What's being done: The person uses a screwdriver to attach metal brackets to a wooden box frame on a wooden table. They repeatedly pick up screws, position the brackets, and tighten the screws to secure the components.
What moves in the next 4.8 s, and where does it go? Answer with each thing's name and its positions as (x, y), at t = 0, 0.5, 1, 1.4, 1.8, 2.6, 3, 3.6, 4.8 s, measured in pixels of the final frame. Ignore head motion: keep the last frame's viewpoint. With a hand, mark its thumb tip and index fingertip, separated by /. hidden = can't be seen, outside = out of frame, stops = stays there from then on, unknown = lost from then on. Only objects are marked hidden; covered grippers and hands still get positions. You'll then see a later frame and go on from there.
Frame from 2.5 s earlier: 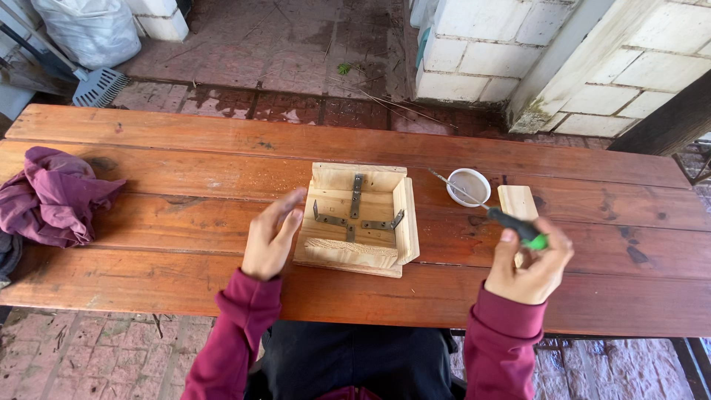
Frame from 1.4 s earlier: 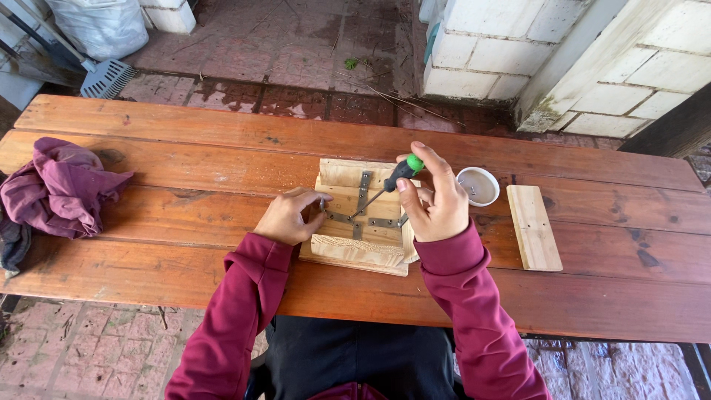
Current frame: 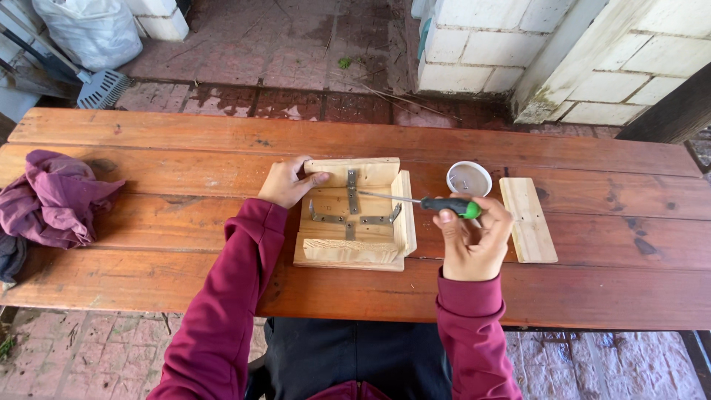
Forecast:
wooden box frame with metal brackets: (355, 213) (357, 223) (367, 216) (376, 211) stops
left hand: (329, 176)/(318, 169) (309, 199)/(294, 204) (312, 208)/(305, 217) (330, 216)/(316, 210) (333, 200)/(336, 171) (335, 223)/(335, 171) stops
right hand: (447, 212)/(478, 201) (472, 216)/(500, 210) (476, 218)/(499, 214) (460, 212)/(477, 210) (462, 206)/(476, 207) (461, 199)/(476, 204) (463, 201)/(475, 207) (463, 200)/(452, 214) (456, 206)/(448, 202)

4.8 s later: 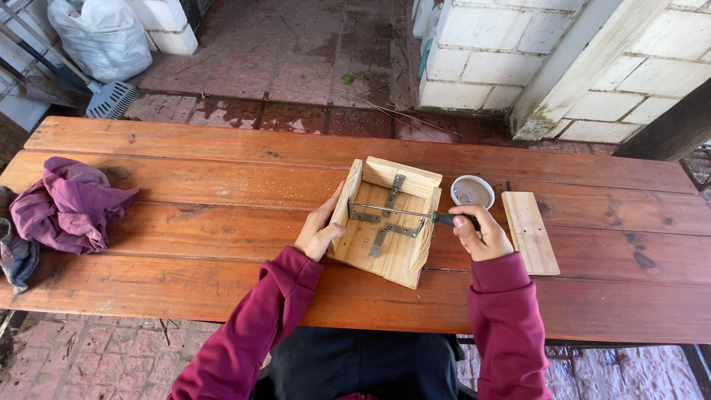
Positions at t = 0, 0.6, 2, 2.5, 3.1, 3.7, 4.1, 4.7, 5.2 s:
right hand: (462, 216)/(454, 212) (452, 209)/(451, 211) (449, 210)/(444, 205) (477, 212)/(467, 197) (465, 214)/(462, 216) (456, 218)/(455, 214) (468, 213)/(463, 209) (465, 211)/(466, 203) (458, 222)/(453, 213)

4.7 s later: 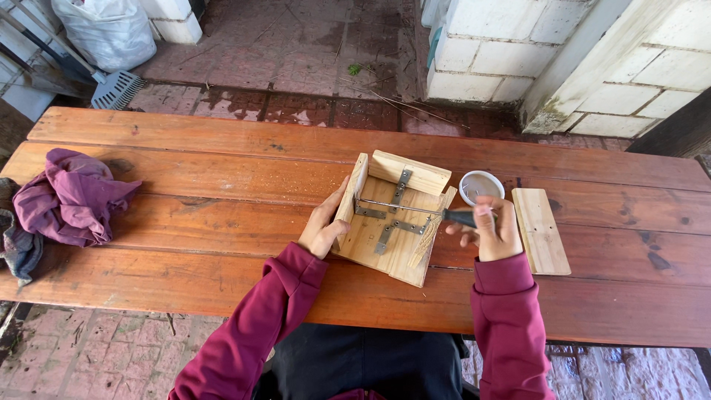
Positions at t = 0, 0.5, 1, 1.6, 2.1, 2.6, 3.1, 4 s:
right hand: (475, 209)/(476, 200) (467, 219)/(461, 211) (463, 216)/(467, 209) (483, 203)/(487, 203) (478, 200)/(483, 203) (481, 198)/(485, 203) (494, 196)/(467, 216) (467, 216)/(466, 207)

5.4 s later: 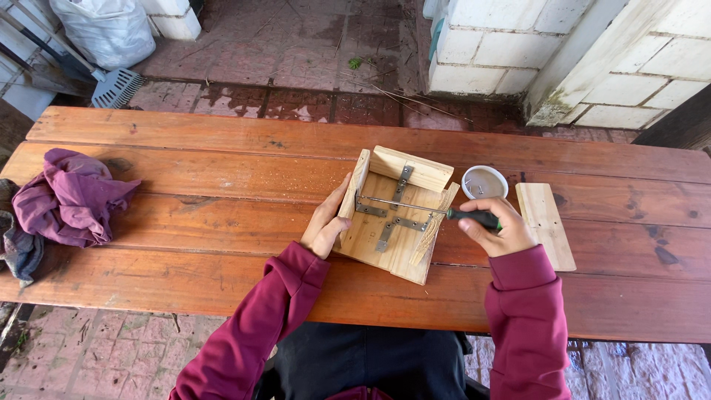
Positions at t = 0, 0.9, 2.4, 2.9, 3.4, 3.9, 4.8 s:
right hand: (464, 213)/(462, 206) (477, 203)/(466, 211) (466, 218)/(469, 204) (475, 210)/(465, 220) (469, 214)/(469, 204) (490, 204)/(469, 220) (470, 214)/(464, 211)

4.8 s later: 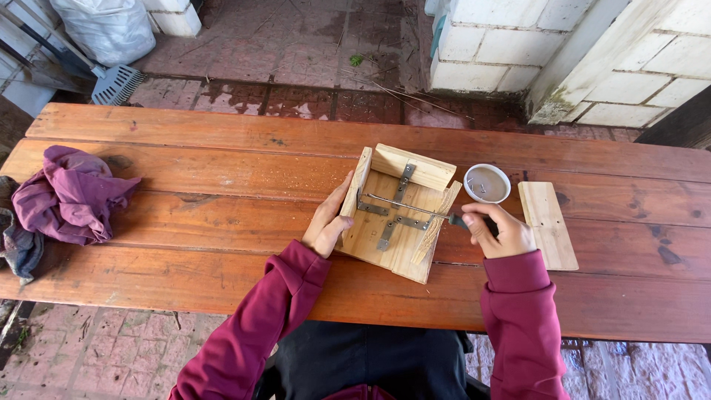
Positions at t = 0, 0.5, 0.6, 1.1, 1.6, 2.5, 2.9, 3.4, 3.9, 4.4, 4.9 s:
black and green screwdriver: (441, 216) (489, 213) (482, 212) (469, 226) (471, 228) (471, 228) (471, 228) (471, 228) (470, 225) (506, 193) (433, 209)
small metal screw: (364, 194) (364, 194) (364, 194) (364, 194) (367, 195) (448, 198) (524, 200) (489, 189) hidden hidden hidden
right hand: (473, 213)/(466, 210) (494, 244)/(507, 223) (484, 240)/(498, 218) (465, 226)/(482, 211) (369, 196)/(371, 188) (445, 205)/(448, 201) (521, 203)/(532, 198) (489, 191)/(494, 189) (464, 245)/(484, 227) (502, 227)/(519, 207) (460, 206)/(450, 206)

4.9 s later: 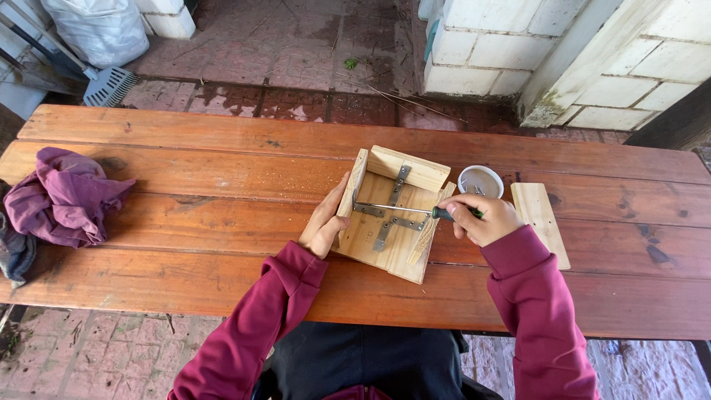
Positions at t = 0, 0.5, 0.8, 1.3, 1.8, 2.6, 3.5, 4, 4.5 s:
right hand: (452, 208)/(443, 208) (452, 206)/(441, 206) (453, 205)/(442, 204) (451, 203)/(441, 199) (448, 206)/(438, 203) (435, 213)/(429, 205) (445, 205)/(435, 197) (443, 204)/(434, 196) (438, 211)/(431, 200)

